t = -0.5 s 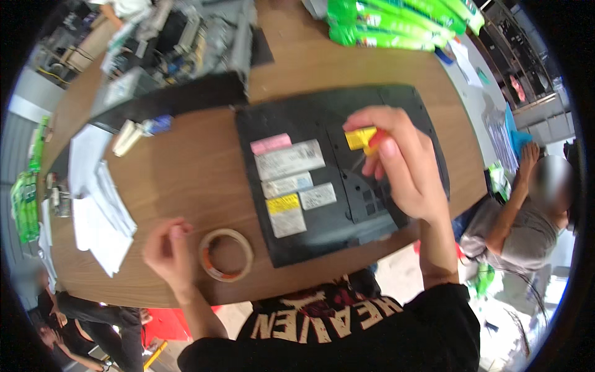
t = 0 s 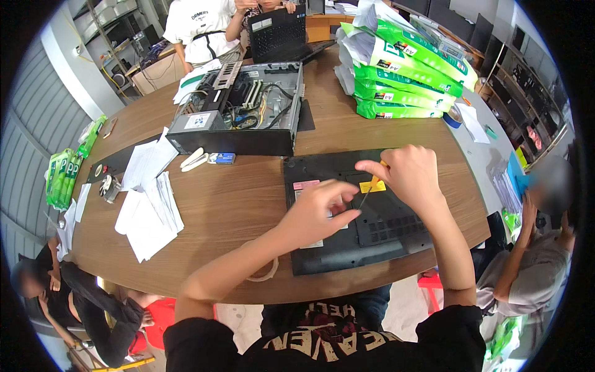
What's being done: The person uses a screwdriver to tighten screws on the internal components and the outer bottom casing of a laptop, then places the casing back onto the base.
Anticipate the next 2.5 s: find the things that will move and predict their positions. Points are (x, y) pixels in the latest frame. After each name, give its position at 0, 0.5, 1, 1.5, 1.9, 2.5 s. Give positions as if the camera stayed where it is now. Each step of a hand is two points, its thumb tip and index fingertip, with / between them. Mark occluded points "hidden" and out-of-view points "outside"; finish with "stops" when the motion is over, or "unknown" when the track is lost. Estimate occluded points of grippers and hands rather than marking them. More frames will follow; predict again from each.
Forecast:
left hand: (355, 212)/(355, 196) (370, 196)/(366, 192) (373, 201)/(372, 196) (373, 191)/(370, 184) (374, 196)/(371, 193) (374, 195)/(376, 197)
right hand: (364, 168)/(398, 174) (384, 179)/(387, 173) (380, 194)/(381, 189) (378, 180)/(376, 169) (383, 183)/(383, 174) (383, 180)/(393, 176)

